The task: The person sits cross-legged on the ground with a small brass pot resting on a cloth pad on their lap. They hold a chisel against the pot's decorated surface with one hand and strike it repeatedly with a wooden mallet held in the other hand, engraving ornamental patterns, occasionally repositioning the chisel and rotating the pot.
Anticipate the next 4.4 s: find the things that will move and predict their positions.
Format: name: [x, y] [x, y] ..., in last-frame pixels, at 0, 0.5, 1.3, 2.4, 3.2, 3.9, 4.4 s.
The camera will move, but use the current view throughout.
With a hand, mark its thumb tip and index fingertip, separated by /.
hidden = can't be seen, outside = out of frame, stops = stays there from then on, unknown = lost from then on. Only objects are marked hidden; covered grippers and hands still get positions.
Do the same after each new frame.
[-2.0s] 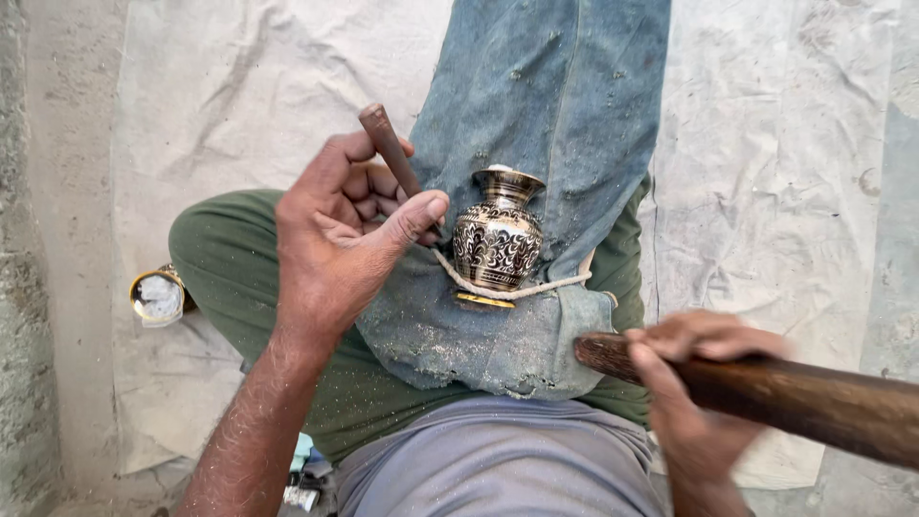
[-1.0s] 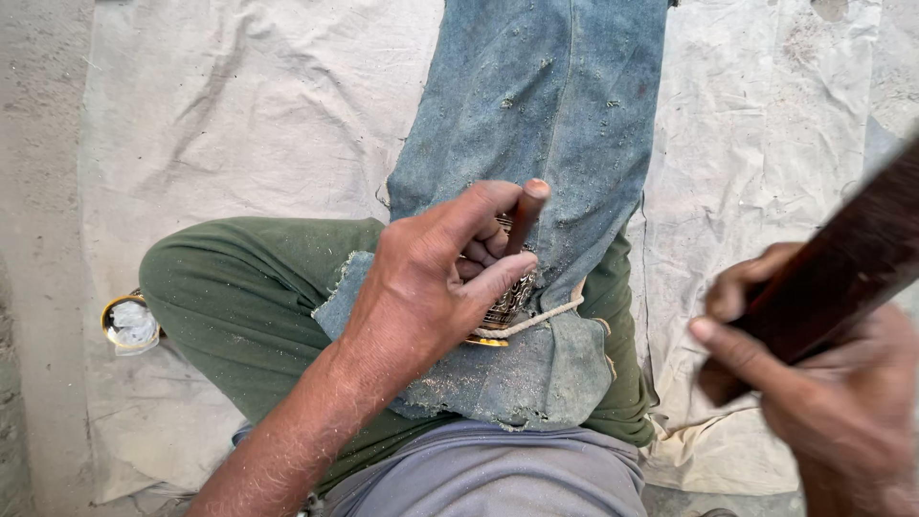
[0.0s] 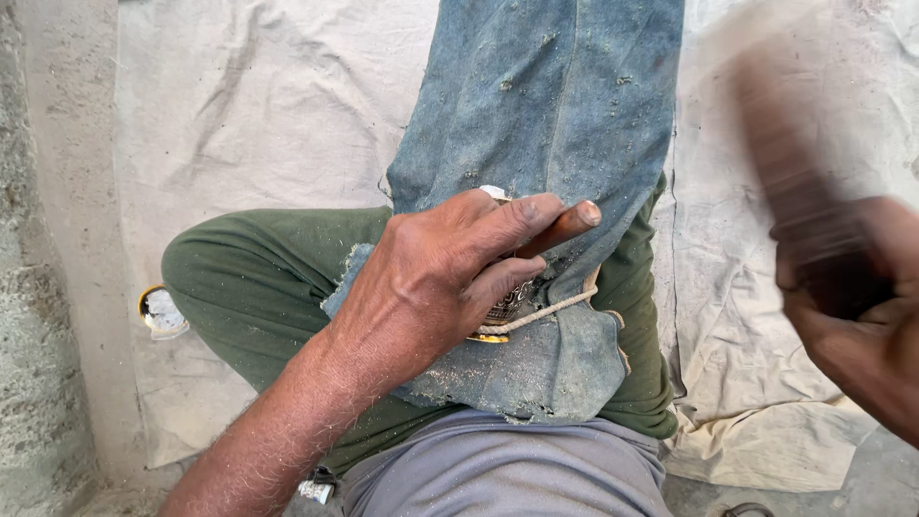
wooden-handled chisel: [544, 240] [543, 240] [532, 237] [530, 233] [522, 230] [546, 235] [533, 246]
dark wooden mallet: [794, 172] [723, 230] [868, 137] [905, 215] [764, 191] [841, 225] [745, 213]
left hand: [534, 273]/[563, 204] [536, 268]/[559, 199] [531, 267]/[539, 197] [531, 264]/[534, 199] [533, 263]/[526, 181] [541, 267]/[556, 190] [533, 271]/[542, 206]
right hand: [825, 246]/[812, 219] [789, 285]/[796, 238] [792, 276]/[806, 241] [802, 212]/[806, 220] [836, 251]/[853, 209] [880, 275]/[900, 242] [795, 278]/[807, 238]

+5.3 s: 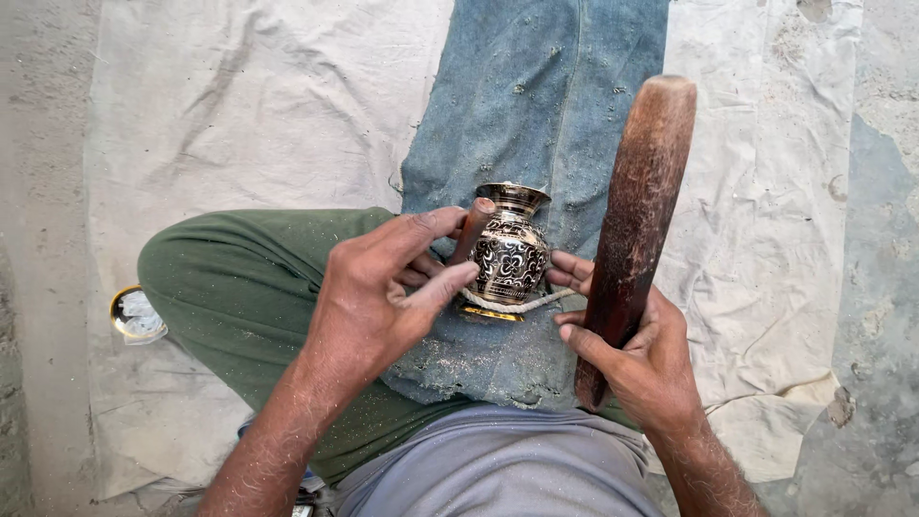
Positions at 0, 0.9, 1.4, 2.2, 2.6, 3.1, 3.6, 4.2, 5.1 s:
wooden-handled chisel: [465, 243] [533, 244] [538, 251] [538, 247] [519, 250] [450, 240] [507, 186] [464, 214] [491, 211]
dark wooden mallet: [635, 237] [871, 171] [745, 267] [750, 254] [697, 256] [626, 277] [768, 209] [690, 134] outside
left hand: [468, 275]/[459, 213] [538, 277]/[543, 210] [542, 280]/[553, 212] [541, 276]/[551, 208] [524, 277]/[533, 221] [460, 268]/[458, 209] [518, 224]/[516, 156] [506, 226]/[475, 207] [523, 234]/[494, 213]
right hand: [570, 327]/[578, 274] [790, 318]/[842, 264] [807, 333]/[836, 283] [789, 317]/[824, 293] [754, 326]/[790, 300] [570, 350]/[580, 322] [628, 335]/[651, 301] [790, 225]/[792, 157] [762, 59]/[729, 35]

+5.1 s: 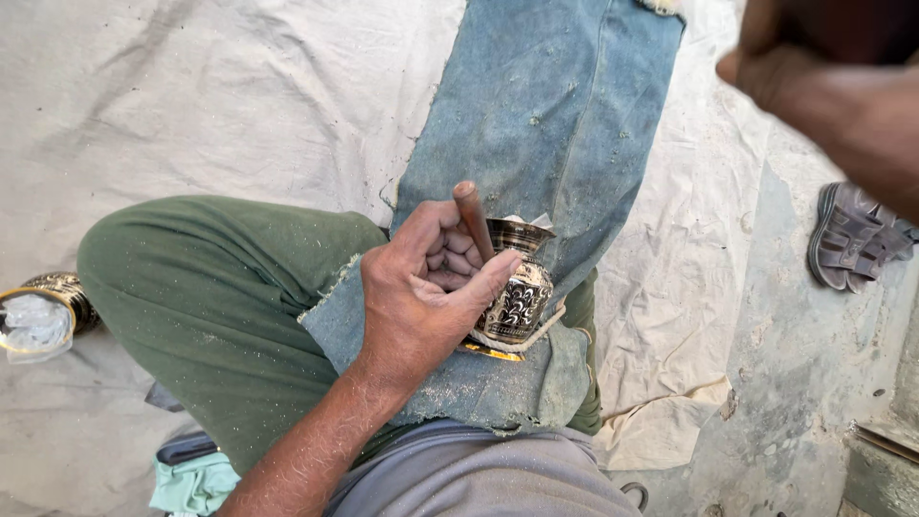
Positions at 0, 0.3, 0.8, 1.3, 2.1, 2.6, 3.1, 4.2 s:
wooden-handled chisel: [478, 231] [466, 222] [525, 215] [533, 220] [541, 220] [543, 225] [549, 230] [540, 213]
dark wooden mallet: [847, 29] [752, 68] [756, 132] [856, 97] [721, 207] [898, 250] [834, 164] [830, 115]
left hand: [510, 258]/[481, 233] [499, 249]/[476, 193] [528, 258]/[538, 175] [535, 267]/[548, 191] [534, 269]/[559, 188] [538, 268]/[567, 186] [541, 271]/[573, 190] [541, 253]/[558, 175]
right hand: [743, 125]/[721, 97] [754, 149]/[749, 115] [782, 235]/[802, 201] [772, 231]/[783, 178] [814, 240]/[823, 216] [803, 255]/[821, 243] [803, 293]/[809, 290] [751, 253]/[782, 235]

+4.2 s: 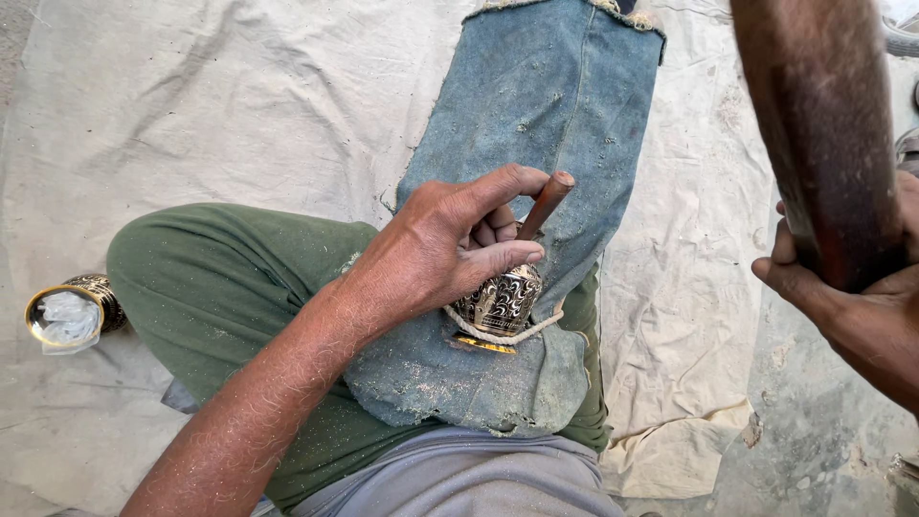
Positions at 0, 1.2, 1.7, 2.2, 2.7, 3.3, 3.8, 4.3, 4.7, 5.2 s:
wooden-handled chisel: [534, 218] [532, 227] [530, 218] [538, 223] [548, 233] stops
dark wooden mallet: [821, 122] [727, 190] [846, 177] [828, 187] [804, 159] [787, 165] [705, 213] [736, 224] [851, 263] [826, 179]
left hand: [537, 257]/[551, 181] [529, 266]/[557, 192] [536, 257]/[546, 190] [536, 261]/[555, 185] [543, 270]/[570, 196] [546, 271]/[575, 193] [543, 272]/[567, 197] [540, 263]/[566, 191] [545, 261]/[568, 187] [547, 269]/[580, 194]
right hand: [754, 260]/[783, 241] [750, 261]/[775, 240] [737, 278]/[761, 247] [725, 270]/[753, 231] [729, 282]/[747, 260] [706, 270]/[728, 240] [731, 289]/[749, 260] [753, 284]/[761, 249] [764, 270]/[787, 242] [749, 292]/[780, 258]

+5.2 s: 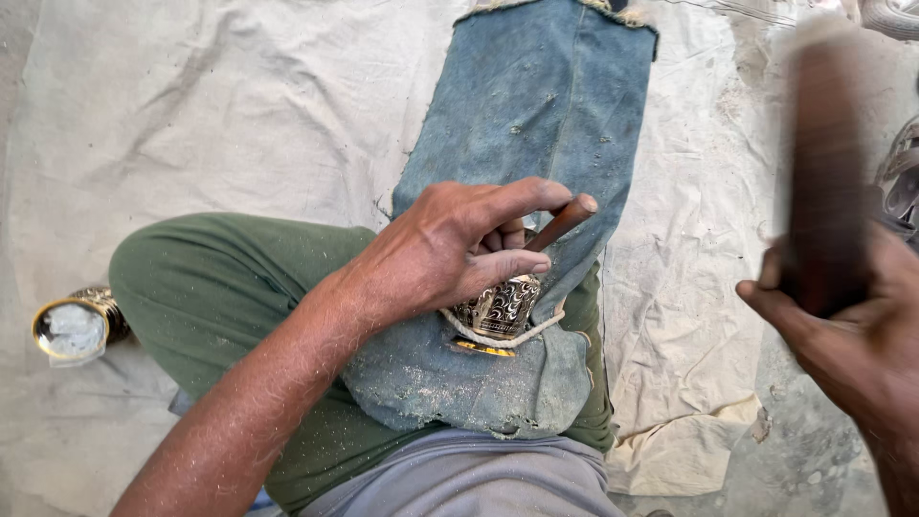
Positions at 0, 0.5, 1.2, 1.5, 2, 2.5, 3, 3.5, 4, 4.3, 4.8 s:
wooden-handled chisel: [549, 234] [555, 246] [522, 278] [505, 275] [510, 275] [519, 278] [524, 277] [523, 282] [534, 283] [538, 289] [515, 288]
dark wooden mallet: [827, 172] [878, 242] [760, 385] [799, 316] [705, 231] [694, 274] [690, 274] [730, 266] [850, 265] [698, 317] [728, 294]
left hand: [545, 271]/[576, 195] [546, 284]/[588, 207] [529, 309]/[531, 248] [518, 304]/[515, 244] [519, 298]/[512, 239] [526, 303]/[526, 246] [525, 304]/[530, 248] [520, 308]/[537, 251] [525, 308]/[550, 256] [527, 318]/[562, 266] [522, 310]/[543, 267]
right hand: [752, 287]/[782, 253] [785, 295]/[804, 277] [634, 367]/[707, 342] [703, 333]/[744, 302] [734, 324]/[760, 282] [751, 325]/[776, 295] [746, 343]/[765, 320] [728, 343]/[769, 320] [724, 353]/[754, 339] [747, 398]/[765, 364] [698, 389]/[742, 375]

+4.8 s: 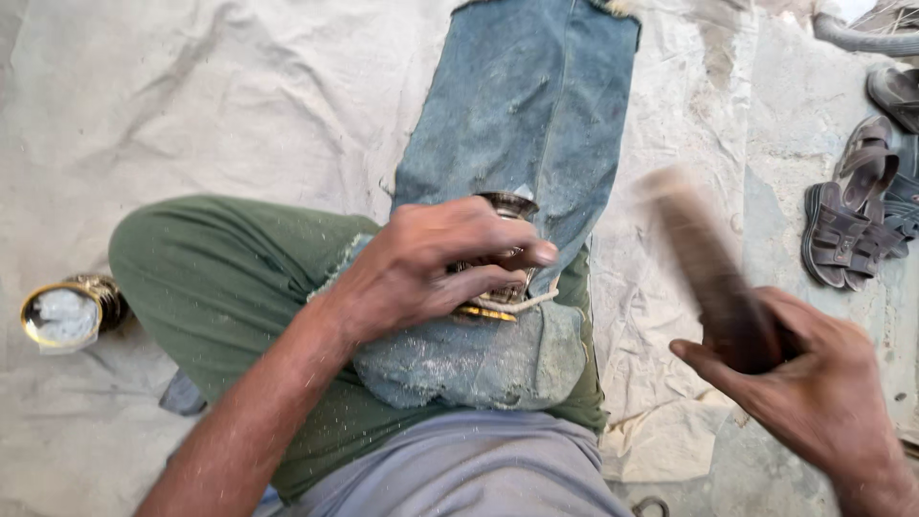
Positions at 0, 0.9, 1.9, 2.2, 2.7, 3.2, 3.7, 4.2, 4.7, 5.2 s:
wooden-handled chisel: [517, 261] [504, 222] [498, 226] [500, 224] [500, 221] [487, 222] [482, 222] [478, 223] [484, 228] [486, 229]
dark wooden mallet: [711, 273] [707, 173] [610, 171] [672, 127] [750, 130] [721, 120] [596, 115] [708, 127] [598, 176] [578, 182]
left hand: [523, 283]/[544, 238] [515, 250]/[506, 179] [509, 252]/[497, 191] [510, 247]/[500, 186] [508, 245]/[494, 183] [503, 239]/[479, 187] [498, 242]/[473, 189] [496, 243]/[469, 188] [498, 248]/[474, 198] [498, 251]/[479, 198]
right hand: [687, 364]/[727, 348] [681, 285]/[701, 256] [702, 214]/[707, 177] [684, 229]/[686, 186] [687, 211]/[687, 160] [684, 184]/[687, 128] [712, 200]/[684, 161] [695, 195]/[703, 138] [695, 222]/[684, 180] [681, 224]/[680, 188]

